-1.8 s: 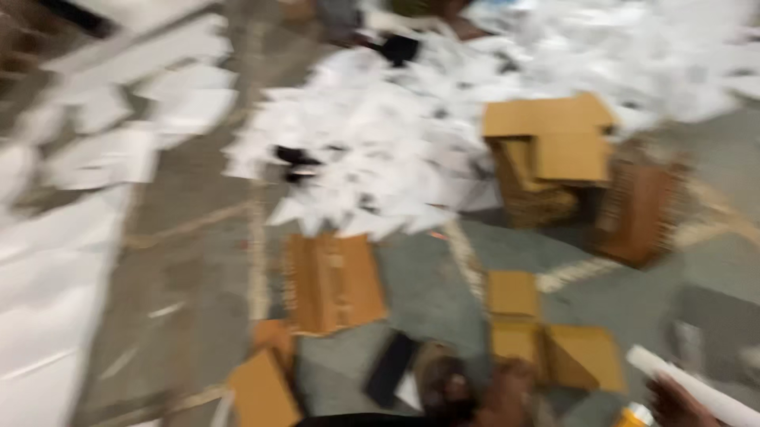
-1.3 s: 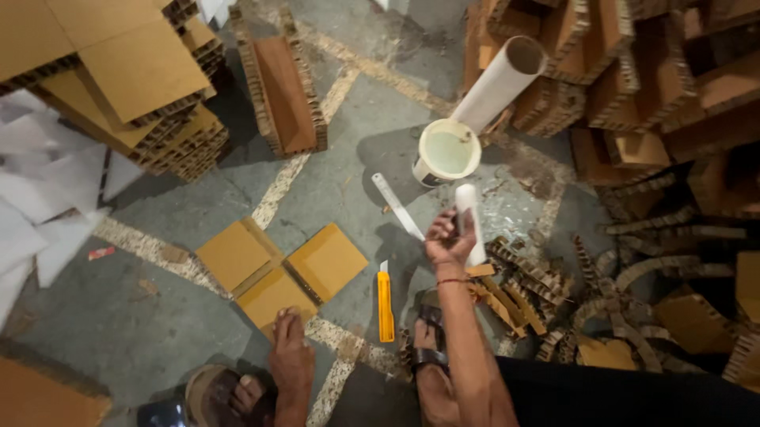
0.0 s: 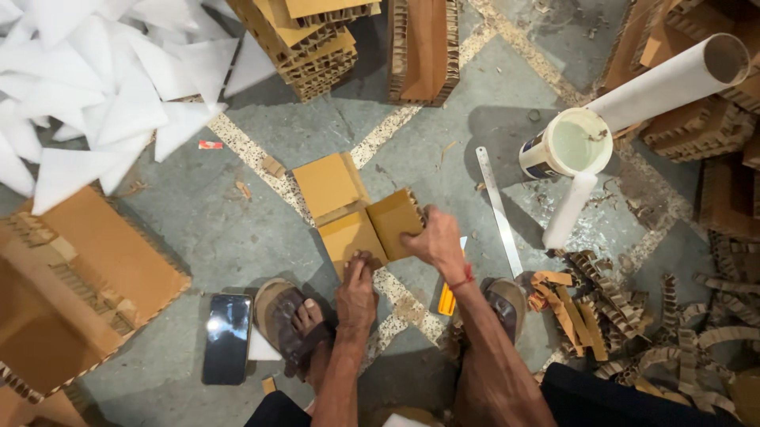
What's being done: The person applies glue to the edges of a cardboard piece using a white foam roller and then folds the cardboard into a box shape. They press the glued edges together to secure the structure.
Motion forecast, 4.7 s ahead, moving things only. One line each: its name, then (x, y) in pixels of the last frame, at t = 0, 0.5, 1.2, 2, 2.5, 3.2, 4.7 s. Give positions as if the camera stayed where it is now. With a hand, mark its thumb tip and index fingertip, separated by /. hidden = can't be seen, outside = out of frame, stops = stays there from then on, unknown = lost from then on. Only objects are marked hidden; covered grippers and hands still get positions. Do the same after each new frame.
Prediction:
three-panel honeycomb cardboard piece: (354, 219) (343, 216) (338, 217) (360, 236) (359, 239) (369, 255) (380, 244)
left hand: (364, 273)/(369, 259) (364, 281)/(371, 256) (363, 281)/(370, 262) (340, 196)/(331, 190) (350, 216)/(349, 199) (363, 256)/(381, 225) (371, 240)/(371, 220)
right hand: (405, 232)/(424, 219) (381, 244)/(392, 223) (371, 248)/(389, 225) (390, 262)/(407, 249) (395, 262)/(406, 248) (387, 258)/(404, 249) (381, 257)/(401, 245)

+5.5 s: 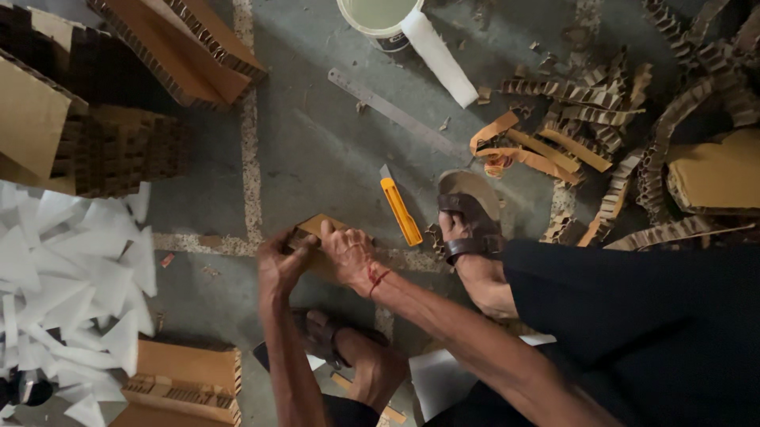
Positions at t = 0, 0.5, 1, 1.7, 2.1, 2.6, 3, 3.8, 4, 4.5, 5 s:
left hand: (311, 239)/(310, 237) (309, 238)/(295, 215) (314, 238)/(302, 208) (315, 242)/(281, 208) (316, 240)/(278, 205) (318, 234)/(277, 204) (318, 236)/(277, 203) (316, 235)/(286, 227) (316, 236)/(277, 225) (311, 234)/(288, 229) (308, 231)/(289, 227)
right hand: (334, 253)/(332, 235) (335, 247)/(330, 232) (330, 248)/(330, 227) (321, 249)/(328, 228) (331, 250)/(330, 234) (329, 245)/(330, 230) (316, 244)/(328, 230) (325, 241)/(331, 234) (329, 241)/(330, 234) stops

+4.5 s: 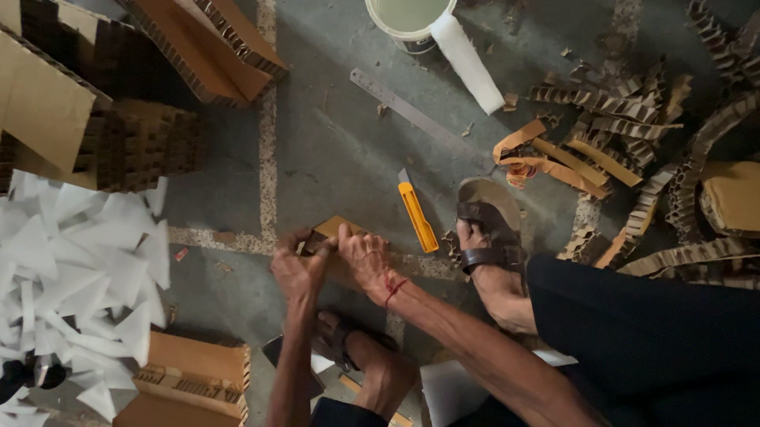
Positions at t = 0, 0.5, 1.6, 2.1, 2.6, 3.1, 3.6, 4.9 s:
three-panel honeycomb cardboard piece: (330, 246) (330, 244) (331, 239) (333, 246) (337, 257) (336, 260) (338, 261) (305, 310)
thin yellow rubber band: hidden hidden hidden hidden hidden hidden (494, 168) (286, 281)
left hand: (332, 241)/(308, 234) (329, 239)/(310, 233) (330, 234)/(319, 227) (325, 234)/(308, 228) (321, 228)/(304, 224) (325, 232)/(309, 229) (324, 234)/(306, 229) (294, 282)/(282, 274)
right hand: (345, 237)/(349, 238) (346, 241)/(348, 237) (338, 238)/(348, 233) (357, 253)/(352, 206) (518, 166)/(538, 157) (525, 160)/(531, 151) (497, 160)/(506, 153) (292, 276)/(289, 276)

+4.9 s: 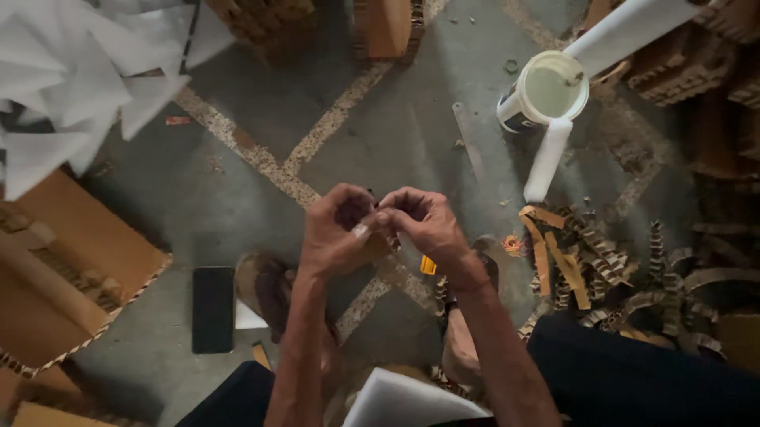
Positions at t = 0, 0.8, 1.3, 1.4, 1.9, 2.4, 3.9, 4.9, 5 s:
three-panel honeycomb cardboard piece: (370, 246) (349, 229) (373, 217) (371, 214) (379, 228) (375, 230) (358, 310) (368, 309) (358, 301)
thin yellow rubber band: (375, 210) (364, 241) hidden hidden hidden hidden hidden hidden hidden
left hand: (382, 215)/(371, 203) (313, 247)/(313, 223) (375, 215)/(316, 158) (385, 216)/(328, 156) (387, 214)/(331, 163) (374, 219)/(347, 216) (375, 357)/(362, 345) (365, 356)/(362, 340) (366, 352)/(360, 337)
right hand: (387, 208)/(382, 207) (389, 238)/(376, 199) (389, 237)/(378, 204) (389, 237)/(380, 202) (392, 257)/(396, 232) (381, 247)/(393, 219) (431, 318)/(387, 255) (397, 234)/(386, 238) (408, 260)/(388, 244)

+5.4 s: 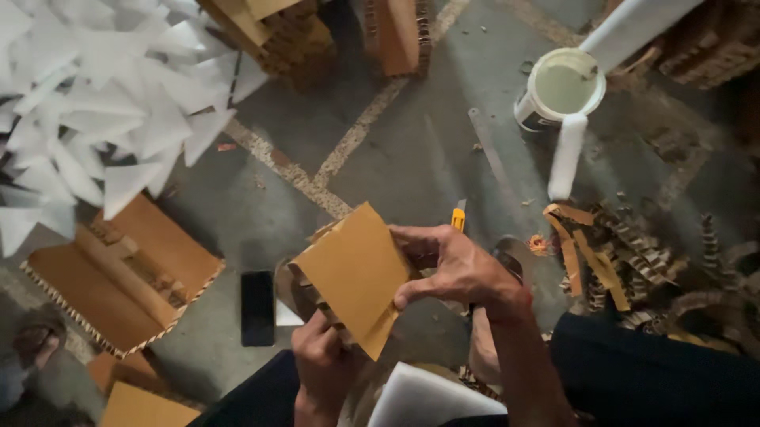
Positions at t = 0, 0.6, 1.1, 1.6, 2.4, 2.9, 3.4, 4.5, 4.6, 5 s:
three-panel honeycomb cardboard piece: (353, 276) (355, 270) (352, 271) (351, 271) (353, 266) (356, 258) (349, 259) (349, 273) stops
thin yellow rubber band: hidden (333, 285) (333, 278) (331, 280) hidden hidden hidden (364, 271) stops
left hand: (368, 320)/(361, 310) (366, 326)/(357, 317) (365, 325)/(358, 312) (362, 324)/(356, 313) (365, 319)/(360, 304) (387, 295)/(365, 285) (381, 295)/(366, 283) (358, 314)/(352, 313) (357, 313)/(351, 311) (362, 310)/(354, 312)
right hand: (398, 306)/(372, 237) (382, 336)/(383, 215) (388, 323)/(383, 217) (380, 317)/(380, 222) (384, 322)/(383, 217) (383, 312)/(373, 211) (376, 301)/(375, 209) (374, 301)/(367, 288) stops

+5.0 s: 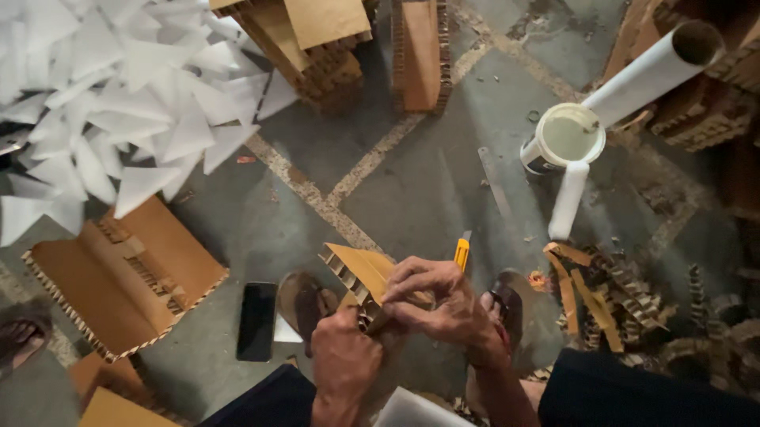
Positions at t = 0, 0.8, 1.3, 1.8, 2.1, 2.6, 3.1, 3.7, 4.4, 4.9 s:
three-panel honeycomb cardboard piece: (363, 282) (359, 282) (378, 295) (379, 295) (375, 296) (370, 294) (387, 294) (384, 295) (390, 302) (395, 309)
thin yellow rubber band: (379, 282) (374, 278) (384, 276) (379, 275) (377, 276) (368, 276) (395, 287) (392, 289) (399, 295) (403, 301)
left hand: (373, 323)/(365, 324) (376, 323)/(359, 323) (403, 319)/(384, 305) (394, 340)/(397, 318) (397, 326)/(392, 313) (392, 327)/(382, 312) (411, 346)/(406, 323) (404, 349)/(399, 330) (398, 350)/(392, 333) (389, 363)/(377, 351)
right hand: (393, 310)/(386, 297) (388, 307)/(382, 297) (402, 299)/(393, 252) (413, 328)/(406, 239) (402, 305)/(405, 236) (427, 314)/(418, 232) (427, 326)/(398, 281) (450, 321)/(426, 249) (447, 327)/(424, 252) (445, 310)/(423, 248)

